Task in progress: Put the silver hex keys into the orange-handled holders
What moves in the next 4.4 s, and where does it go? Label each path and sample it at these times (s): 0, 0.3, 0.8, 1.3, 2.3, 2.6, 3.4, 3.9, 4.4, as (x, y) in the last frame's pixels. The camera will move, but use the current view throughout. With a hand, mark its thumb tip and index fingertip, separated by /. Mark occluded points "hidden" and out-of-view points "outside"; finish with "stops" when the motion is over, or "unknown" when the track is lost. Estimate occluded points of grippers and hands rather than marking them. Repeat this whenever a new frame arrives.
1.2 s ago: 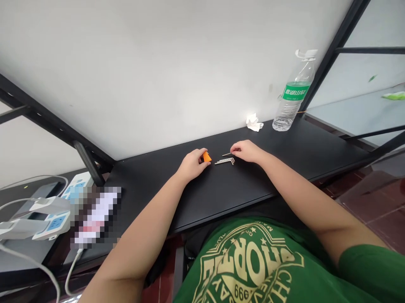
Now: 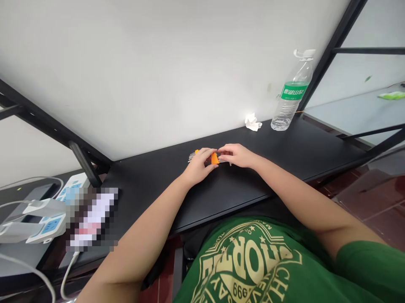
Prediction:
orange hex key holder: (215, 158) (218, 160) (205, 156) (206, 157) stops
large silver hex key: (222, 162) (222, 162) (222, 162) (222, 162) (222, 162) (220, 164) (217, 156) (217, 160) (213, 163)
left hand: (216, 165)/(219, 152) (220, 166)/(224, 153) (208, 162)/(209, 151) (208, 163)/(209, 151) (208, 163)/(210, 152) (206, 164)/(209, 151) (208, 162)/(208, 150) (214, 164)/(214, 152) (209, 164)/(212, 151)
right hand: (221, 157)/(218, 156) (218, 156)/(221, 160) (228, 147)/(232, 152) (232, 155)/(239, 160) (227, 161)/(229, 159) (228, 164)/(228, 167) (226, 156)/(225, 158) (218, 159)/(217, 159) (230, 163)/(230, 165)

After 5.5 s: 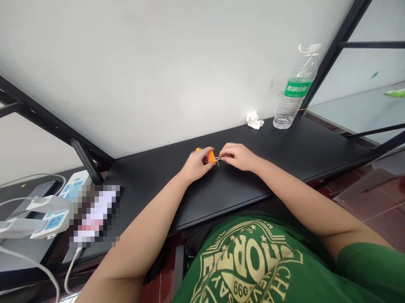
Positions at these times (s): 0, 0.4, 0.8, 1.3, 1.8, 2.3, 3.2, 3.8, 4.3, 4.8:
left hand: (213, 163)/(214, 151) (216, 164)/(219, 157) (213, 164)/(216, 152) (212, 163)/(214, 151) (213, 164)/(215, 152) (217, 164)/(218, 156) (214, 164)/(215, 153) (215, 165)/(216, 154) (219, 165)/(220, 156) (220, 166)/(221, 157)
right hand: (224, 158)/(221, 159) (224, 160)/(220, 157) (231, 159)/(231, 161) (228, 163)/(230, 162) (227, 160)/(226, 162) (223, 157)/(219, 159) (232, 160)/(232, 162) (227, 154)/(227, 156) (223, 156)/(219, 159) (218, 160)/(219, 161)

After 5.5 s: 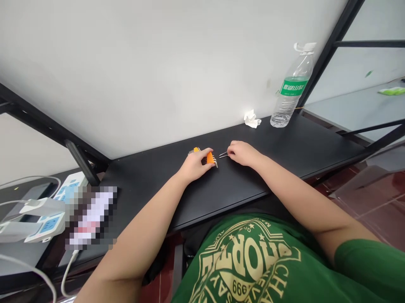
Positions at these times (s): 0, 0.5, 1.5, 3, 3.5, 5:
right hand: (230, 154)/(230, 157) (230, 162)/(230, 161) (225, 156)/(224, 160) (218, 156)/(220, 154) (230, 153)/(228, 155) (218, 157)/(220, 158)

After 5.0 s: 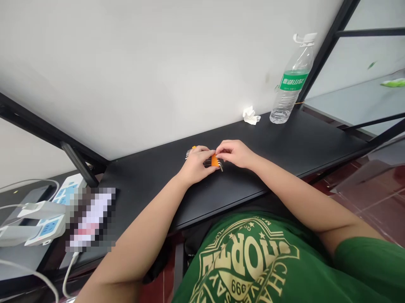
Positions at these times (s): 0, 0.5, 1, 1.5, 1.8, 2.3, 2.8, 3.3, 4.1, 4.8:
orange hex key holder: (215, 161) (210, 156) (209, 157) (210, 158) (211, 160) (211, 159) (218, 162) (214, 161) (222, 141) (225, 136)
orange hex key holder: (194, 149) (194, 149) (194, 149) (194, 149) (194, 149) (194, 149) (194, 149) (194, 149) (196, 151) (206, 156)
left hand: (216, 166)/(218, 155) (213, 164)/(212, 148) (211, 164)/(210, 153) (212, 165)/(211, 153) (213, 166)/(213, 154) (213, 166)/(213, 153) (221, 168)/(220, 155) (216, 166)/(216, 159) (199, 156)/(196, 150) (208, 161)/(205, 157)
right hand: (217, 156)/(218, 157) (225, 150)/(224, 150) (233, 161)/(233, 160) (224, 156)/(224, 159) (224, 156)/(223, 159) (224, 154)/(223, 159) (216, 154)/(221, 153) (217, 164)/(215, 156) (223, 147)/(219, 142) (220, 159)/(218, 156)

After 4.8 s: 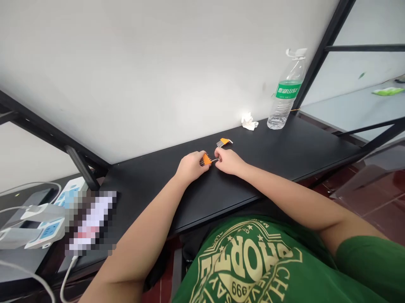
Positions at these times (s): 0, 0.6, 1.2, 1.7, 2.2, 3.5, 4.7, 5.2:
silver hex key: hidden (215, 160) (223, 156) (218, 163) stops
left hand: (208, 165)/(206, 161) (212, 165)/(209, 163) (208, 164)/(204, 163) (209, 166)/(206, 164) (211, 166)/(208, 164) (209, 165)/(206, 162) (216, 168)/(215, 164) (216, 168)/(214, 162)
right hand: (220, 163)/(218, 160) (217, 164)/(215, 162) (231, 155)/(231, 155) (227, 163)/(222, 164) (224, 158)/(221, 157) (230, 154)/(227, 155) (218, 162)/(217, 159) (218, 160)/(218, 158)

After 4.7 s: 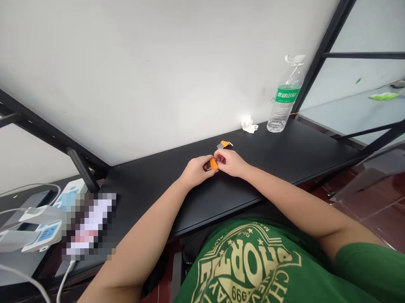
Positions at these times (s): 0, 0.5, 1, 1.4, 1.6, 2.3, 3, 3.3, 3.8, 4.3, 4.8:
left hand: (217, 170)/(215, 166) (216, 170)/(214, 164) (215, 168)/(213, 161) (215, 167)/(214, 162) (215, 168)/(214, 163) (211, 167)/(209, 159) (211, 167)/(209, 160) (215, 170)/(214, 164) (214, 170)/(212, 163) (213, 171)/(213, 163) (210, 169)/(210, 158)
right hand: (218, 165)/(217, 162) (218, 163)/(218, 161) (219, 161)/(218, 155) (216, 161)/(213, 162) (216, 161)/(214, 162) (229, 155)/(230, 158) (221, 166)/(221, 165) (219, 162)/(214, 159) (222, 160)/(223, 162) (220, 158)/(218, 160) (226, 160)/(224, 164)

